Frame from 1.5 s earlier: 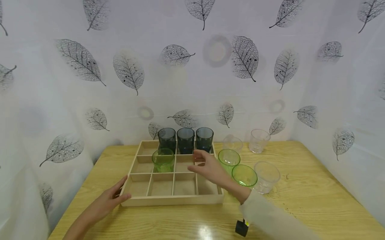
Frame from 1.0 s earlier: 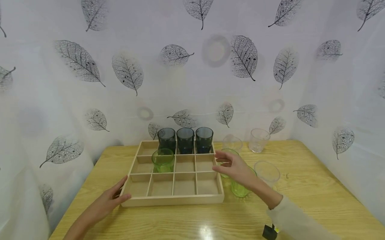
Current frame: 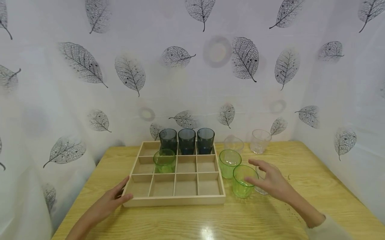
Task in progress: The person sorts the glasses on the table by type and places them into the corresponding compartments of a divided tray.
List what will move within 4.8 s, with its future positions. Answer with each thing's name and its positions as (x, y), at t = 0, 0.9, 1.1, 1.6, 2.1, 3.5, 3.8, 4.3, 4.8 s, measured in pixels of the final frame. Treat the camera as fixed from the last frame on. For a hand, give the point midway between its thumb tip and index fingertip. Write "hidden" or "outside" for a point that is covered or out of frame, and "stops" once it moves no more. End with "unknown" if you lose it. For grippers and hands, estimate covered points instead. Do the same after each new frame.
green glass: (244, 181) (245, 181) (245, 182) (241, 179) (227, 176) (189, 155) (187, 154) (187, 157) (186, 160)
right hand: (247, 169) (244, 178) (244, 178) (239, 175) (225, 168) (188, 147) (186, 147) (185, 151) (185, 157)

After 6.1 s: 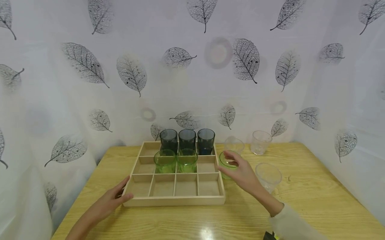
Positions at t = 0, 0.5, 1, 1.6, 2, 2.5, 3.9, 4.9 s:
green glass: (229, 163) (229, 163) (229, 165) (229, 165) (231, 166) (233, 168) (210, 156) (208, 161)
right hand: (221, 159) (236, 162) (235, 162) (232, 161) (233, 162) (235, 163) (211, 149) (206, 160)

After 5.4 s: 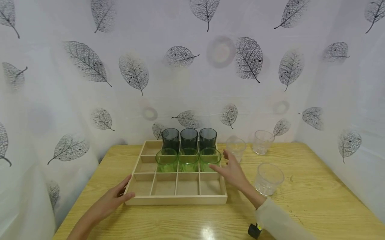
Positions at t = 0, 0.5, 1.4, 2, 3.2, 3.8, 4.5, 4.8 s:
clear glass: (269, 179) (269, 179) (269, 179) (269, 180) (243, 178) (214, 176) (186, 174) (177, 174)
right hand: (217, 157) (234, 158) (275, 166) (272, 175) (243, 170) (215, 170) (186, 167) (177, 168)

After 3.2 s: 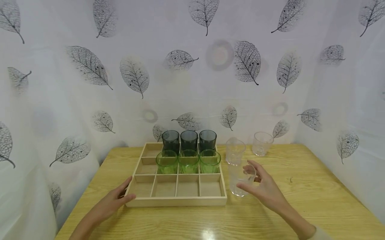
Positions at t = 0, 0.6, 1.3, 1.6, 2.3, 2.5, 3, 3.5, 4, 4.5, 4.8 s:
clear glass: (242, 179) (214, 177) (186, 175) (177, 175) (165, 175) (164, 177) (165, 182) stops
right hand: (242, 171) (214, 171) (186, 168) (177, 169) (164, 171) (164, 172) (165, 182) (173, 177) (194, 182) (221, 179) (237, 175)

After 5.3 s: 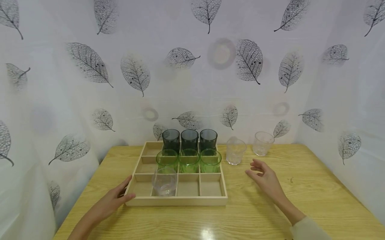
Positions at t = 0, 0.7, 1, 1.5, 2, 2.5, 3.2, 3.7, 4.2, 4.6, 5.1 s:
clear glass: (236, 152) (236, 152) (235, 152) (235, 152) (236, 153) (240, 159) (245, 170) (243, 182) (232, 189) (220, 184) (203, 177)
right hand: (249, 165) (243, 150) (239, 146) (237, 145) (238, 147) (242, 152) (245, 162) (243, 173) (231, 180) (220, 175) (202, 169)

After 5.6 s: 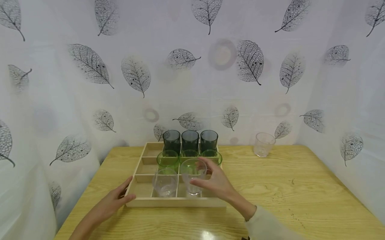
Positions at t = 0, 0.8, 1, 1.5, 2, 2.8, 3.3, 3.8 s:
clear glass: (194, 176) (191, 179) (190, 180) (190, 182) stops
right hand: (193, 169) (190, 174) (190, 176) (191, 180) (204, 176) (242, 169) (261, 164) (276, 157)

